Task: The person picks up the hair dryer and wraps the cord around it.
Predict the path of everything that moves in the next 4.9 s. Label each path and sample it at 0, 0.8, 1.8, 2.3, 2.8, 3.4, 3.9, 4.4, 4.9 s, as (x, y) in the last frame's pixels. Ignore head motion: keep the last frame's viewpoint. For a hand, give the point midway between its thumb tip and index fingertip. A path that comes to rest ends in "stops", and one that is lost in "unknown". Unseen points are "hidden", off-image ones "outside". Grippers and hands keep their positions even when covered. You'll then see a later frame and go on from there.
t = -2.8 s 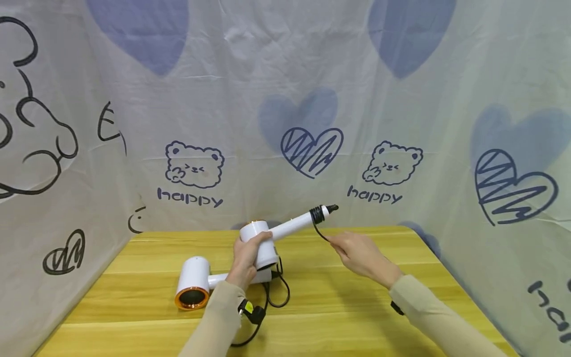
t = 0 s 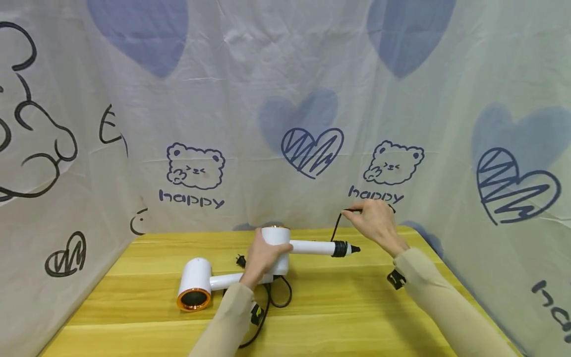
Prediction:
white hair dryer with black cord: (296, 247) (281, 231) (281, 230) (281, 230) (291, 238) (299, 247) (297, 247) (299, 247) (292, 240)
left hand: (279, 236) (261, 224) (266, 227) (268, 228) (280, 234) (285, 237) (281, 236) (282, 234) (274, 231)
right hand: (339, 211) (328, 233) (335, 248) (341, 248) (352, 236) (351, 212) (345, 203) (338, 207) (334, 221)

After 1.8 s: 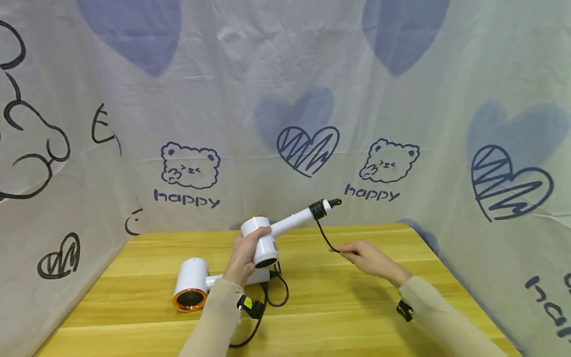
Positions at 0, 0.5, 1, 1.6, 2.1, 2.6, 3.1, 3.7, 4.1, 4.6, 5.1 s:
white hair dryer with black cord: (277, 229) (277, 229) (287, 237) (296, 245) (293, 246) (295, 246) (288, 239) (280, 227) (282, 228) (291, 236) (301, 253)
left hand: (262, 226) (264, 227) (276, 233) (281, 236) (277, 235) (278, 233) (270, 230) (261, 220) (264, 222) (278, 231) (287, 240)
right hand: (331, 247) (337, 246) (348, 235) (347, 210) (341, 201) (334, 206) (329, 219) (325, 239) (331, 246) (340, 251) (346, 245)

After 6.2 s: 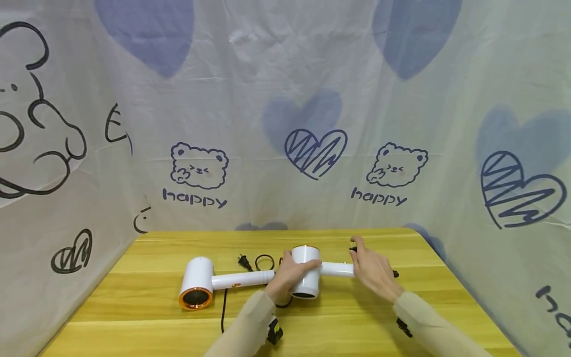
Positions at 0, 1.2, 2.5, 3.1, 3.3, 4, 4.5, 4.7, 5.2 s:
white hair dryer with black cord: (326, 269) (352, 272) stops
white hair dryer with orange ring and black cord: (219, 282) (219, 282) (219, 282) (219, 282) (219, 282) (220, 283) (224, 285) (231, 280) (248, 258)
left hand: (306, 252) (326, 256) (304, 255) (250, 256) (235, 258) (215, 258) (211, 263) (215, 259) (234, 241)
right hand: (346, 241) (374, 261) (349, 254) (317, 263) (303, 272) (276, 280) (282, 275) (285, 268) (304, 238)

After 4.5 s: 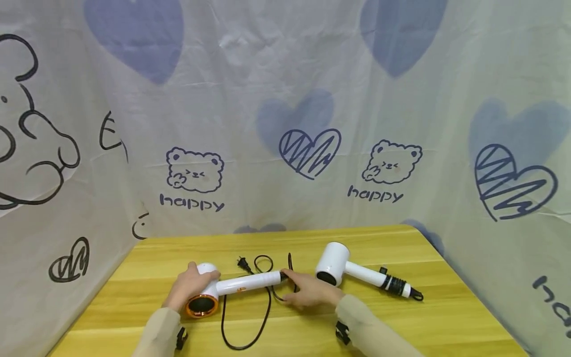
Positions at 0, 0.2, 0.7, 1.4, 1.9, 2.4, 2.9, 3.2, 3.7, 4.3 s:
white hair dryer with orange ring and black cord: (223, 288) (229, 283) (246, 260) (257, 256) (256, 257) (255, 264) (259, 274) (258, 272) (257, 251) (263, 251)
left hand: (209, 266) (214, 262) (231, 243) (243, 237) (243, 239) (247, 244) (251, 248) (250, 247) (242, 237) (249, 239)
right hand: (280, 276) (283, 268) (301, 238) (301, 235) (304, 243) (304, 258) (308, 283) (309, 279) (307, 238) (309, 223)

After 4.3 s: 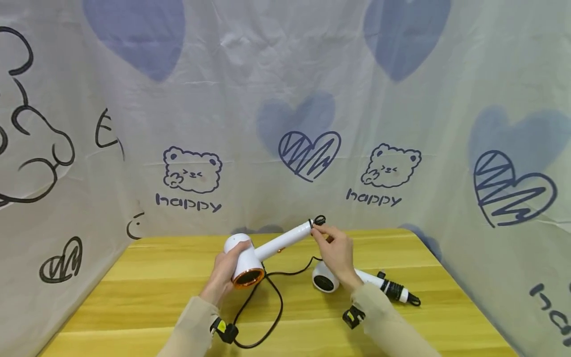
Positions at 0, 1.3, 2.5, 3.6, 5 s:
white hair dryer with orange ring and black cord: (260, 254) (251, 269) (246, 249) (246, 242) (254, 255)
left hand: (246, 241) (244, 250) (227, 232) (226, 228) (242, 240)
right hand: (307, 225) (308, 253) (296, 238) (296, 244) (319, 231)

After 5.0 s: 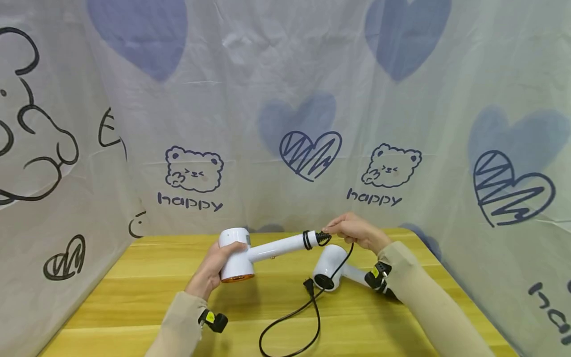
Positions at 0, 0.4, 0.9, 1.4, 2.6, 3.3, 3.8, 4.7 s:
white hair dryer with orange ring and black cord: (255, 254) (255, 260) (254, 257) (255, 248) (253, 237) (262, 250) (270, 252) (254, 236)
left hand: (243, 239) (242, 239) (240, 237) (235, 229) (233, 225) (249, 233) (254, 229) (233, 223)
right hand: (319, 230) (314, 237) (305, 238) (304, 233) (307, 237) (320, 233) (314, 233) (305, 224)

